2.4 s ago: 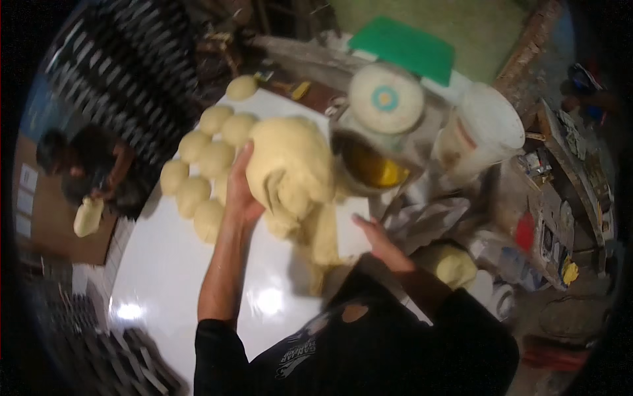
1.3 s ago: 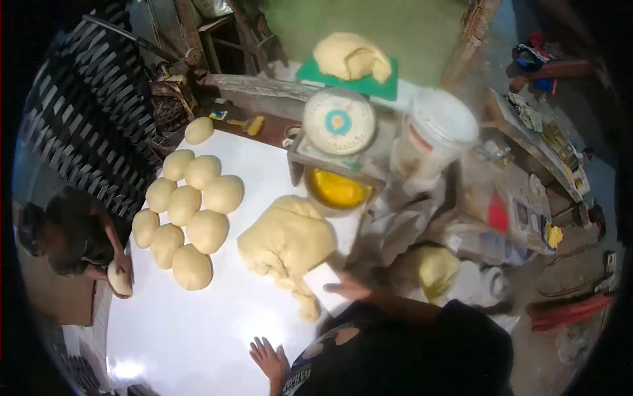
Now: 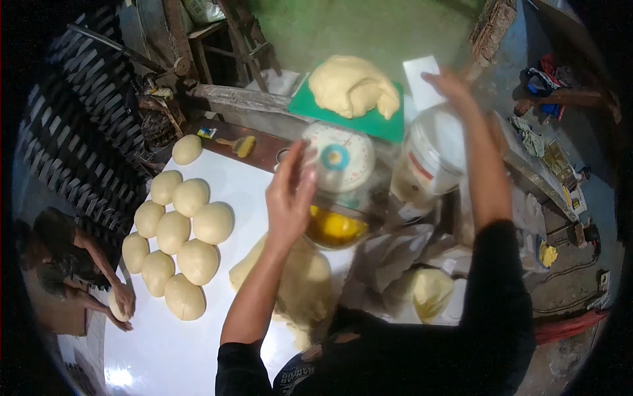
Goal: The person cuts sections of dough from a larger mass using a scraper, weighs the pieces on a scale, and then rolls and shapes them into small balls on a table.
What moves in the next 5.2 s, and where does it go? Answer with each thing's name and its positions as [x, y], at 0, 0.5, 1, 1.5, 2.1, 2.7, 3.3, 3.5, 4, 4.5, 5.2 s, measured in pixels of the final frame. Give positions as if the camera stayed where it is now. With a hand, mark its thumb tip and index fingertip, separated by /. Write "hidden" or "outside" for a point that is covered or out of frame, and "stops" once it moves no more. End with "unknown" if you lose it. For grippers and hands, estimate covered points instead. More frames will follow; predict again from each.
white plastic dough scraper: [424, 82] [285, 133] [286, 268] [241, 252] [254, 260] [255, 284] [329, 267] [328, 268] [317, 310] [317, 330] [331, 286]
dough portion: [352, 86] [245, 171] [120, 313] stops
dough portion: hidden hidden hidden hidden [255, 308] [242, 322] [326, 82] [343, 79] [345, 87] stops
left hand: [312, 171]/[300, 143] [192, 185]/[223, 153] [210, 326]/[187, 315] [249, 288]/[238, 280] [246, 307]/[239, 304] [228, 322]/[226, 314] [294, 65]/[301, 70] [321, 60]/[304, 62] [237, 327]/[217, 317] [309, 363]/[295, 354] [267, 296]/[264, 284]
right hand: [420, 75]/[424, 73] [291, 116]/[270, 112] [280, 268]/[278, 259] [245, 264]/[249, 257] [252, 275]/[260, 270] [252, 296]/[258, 296] [329, 263]/[322, 260] [329, 263]/[322, 261] [317, 304]/[312, 302] [312, 331]/[309, 322] [332, 284]/[328, 268]

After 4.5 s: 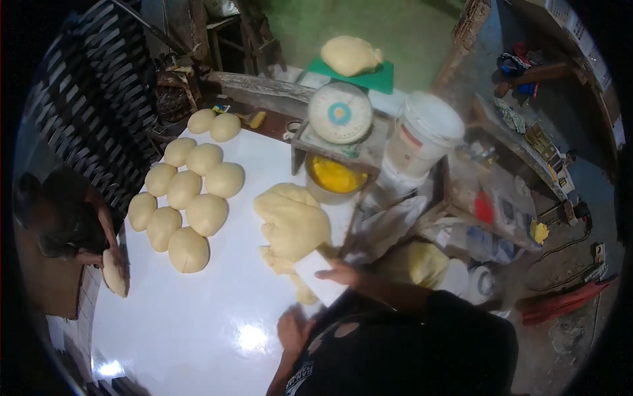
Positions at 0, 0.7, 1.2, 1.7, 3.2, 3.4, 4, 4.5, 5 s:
white plastic dough scraper: [320, 277] [337, 214] [382, 64] [312, 165] [308, 249] [284, 238] [291, 272] [354, 215] [358, 220]
dough portion: [351, 55] [351, 55] [352, 63] [194, 253] [135, 221] stops
dough portion: hidden hidden hidden hidden [296, 290] [299, 288] [274, 295] [345, 68] [352, 59]
left hand: [311, 319]/[296, 310] [274, 241]/[272, 231] [310, 45]/[316, 59] [165, 269]/[174, 254] [285, 300]/[259, 295] [301, 283]/[286, 269] [255, 291]/[252, 283] [318, 44]/[315, 49] [306, 53]/[287, 43]
right hand: [316, 276]/[313, 270] [339, 209]/[335, 200] [371, 57]/[368, 57] [313, 165]/[304, 167] [301, 252]/[298, 238] [286, 248]/[287, 239] [282, 269]/[282, 271] [350, 208]/[343, 211] [361, 211]/[355, 215]

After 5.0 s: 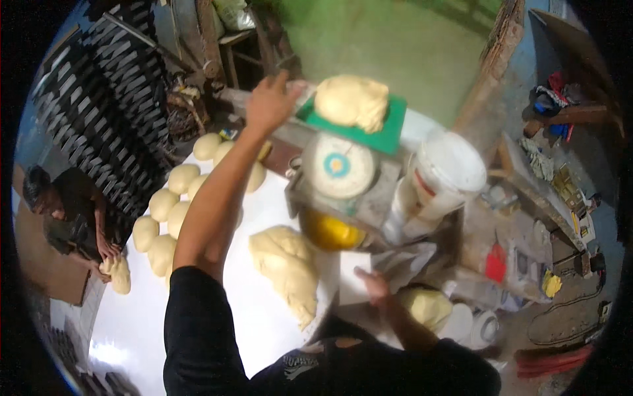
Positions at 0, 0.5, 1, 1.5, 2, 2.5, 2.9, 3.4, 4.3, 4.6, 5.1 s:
white plastic dough scraper: [355, 277] [323, 333] [358, 244] [386, 85] [269, 275] [304, 236] [285, 227] [286, 258] [285, 269] [315, 262] [335, 269]
dough portion: [352, 102] [352, 102] [352, 102] [356, 101] [196, 309] [189, 351] stops
dough portion: hidden hidden hidden hidden hidden hidden hidden [276, 287] [247, 272] [292, 133] [366, 109]
left hand: [302, 98]/[282, 83] [281, 374]/[264, 362] [286, 288]/[276, 270] [288, 107]/[309, 109] [168, 303]/[180, 292] [285, 255]/[280, 224] [272, 258]/[273, 252] [271, 280]/[255, 267] [222, 270]/[234, 260] [264, 104]/[267, 99] [311, 102]/[296, 89]
right hand: [359, 270]/[353, 271] [320, 325]/[322, 327] [361, 242]/[364, 224] [376, 91]/[378, 91] [268, 264]/[267, 262] [300, 248]/[307, 248] [282, 234]/[287, 234] [286, 266]/[293, 264] [279, 264]/[279, 266] [316, 255]/[310, 255] [339, 263]/[334, 266]

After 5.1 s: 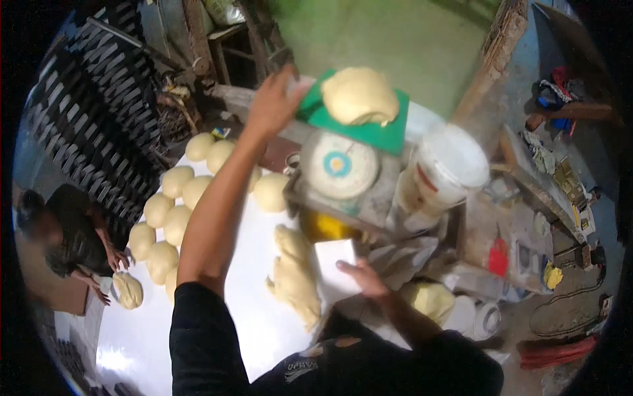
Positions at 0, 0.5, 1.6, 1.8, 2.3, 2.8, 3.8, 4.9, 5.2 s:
white plastic dough scraper: [337, 269] [353, 319] [312, 304] [326, 291] [318, 313] [291, 333] [331, 295] [289, 302] [312, 300]
large dough mass: [295, 277] [295, 277] [295, 277] [295, 277] [295, 277] [295, 277] [295, 277] [263, 339] [271, 323]
small dough scrap: hidden hidden [266, 169] [362, 70] [365, 80] [365, 80] hidden hidden hidden
left hand: [306, 94]/[289, 80] [314, 335]/[300, 327] [273, 188]/[245, 163] [356, 87]/[339, 51] [261, 337]/[245, 322] [276, 351]/[257, 337] [278, 278]/[263, 267] [295, 336]/[276, 318] [274, 315]/[256, 301]
right hand: [342, 264]/[336, 266] [351, 312]/[352, 307] [311, 300]/[309, 295] [325, 288]/[321, 286] [310, 312]/[308, 303] [287, 331]/[286, 316] [336, 298]/[337, 291] [293, 304]/[297, 295] [315, 292]/[315, 282]

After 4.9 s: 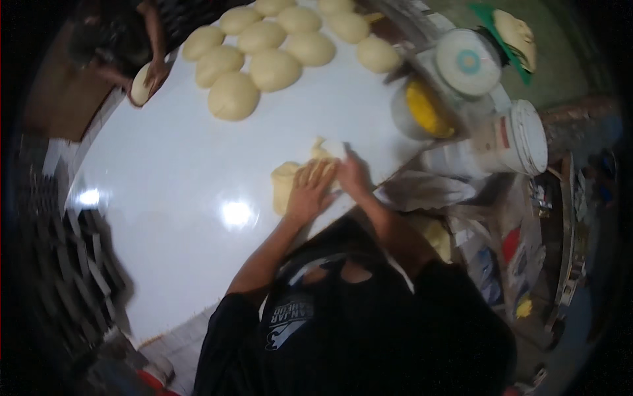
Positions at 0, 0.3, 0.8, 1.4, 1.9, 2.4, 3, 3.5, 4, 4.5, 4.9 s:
white plastic dough scraper: [343, 155] [377, 159] [396, 180] [550, 75] [493, 27] [380, 158] [382, 145] stops
large dough mass: [300, 180] [312, 169] [318, 170] [308, 175] stops
dough portion: [515, 38] [515, 38] [515, 38] [515, 38] [431, 21] [212, 219] [213, 210] [215, 203] stops
left hand: [332, 193]/[324, 165] [313, 165]/[303, 141] [307, 174]/[291, 151] [473, 17]/[456, 6] outside/[450, 3] [203, 223]/[191, 216] [208, 202]/[201, 205] [220, 183]/[214, 187] [229, 161]/[221, 164] [232, 153]/[223, 153] [229, 154]/[218, 153]
right hand: [341, 161]/[348, 155] [380, 155]/[381, 147] [394, 178]/[387, 173] [556, 68]/[559, 75] [498, 19]/[483, 12] [375, 154]/[379, 148] [380, 149]/[389, 135] [375, 166]/[380, 149] [447, 95]/[463, 85] [491, 91]/[510, 85] [503, 77]/[518, 65]

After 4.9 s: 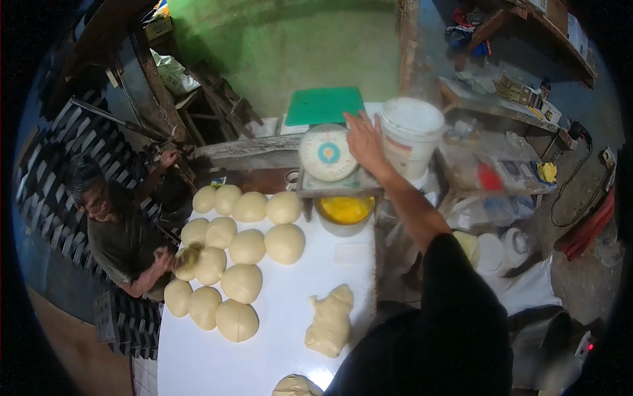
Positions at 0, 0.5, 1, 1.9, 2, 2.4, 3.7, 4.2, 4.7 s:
dough portion: [297, 386] [296, 388] [297, 389] outside outside outside outside outside outside
left hand: [271, 353]/[264, 358] [270, 357]/[261, 363] [273, 368]/[262, 374] outside outside outside outside outside outside
right hand: [351, 134]/[348, 114] [347, 130]/[346, 109] [340, 137]/[341, 113] [291, 394]/[270, 384] outside/[260, 385] outside/[297, 395] outside/[237, 395] outside/[332, 386] outside

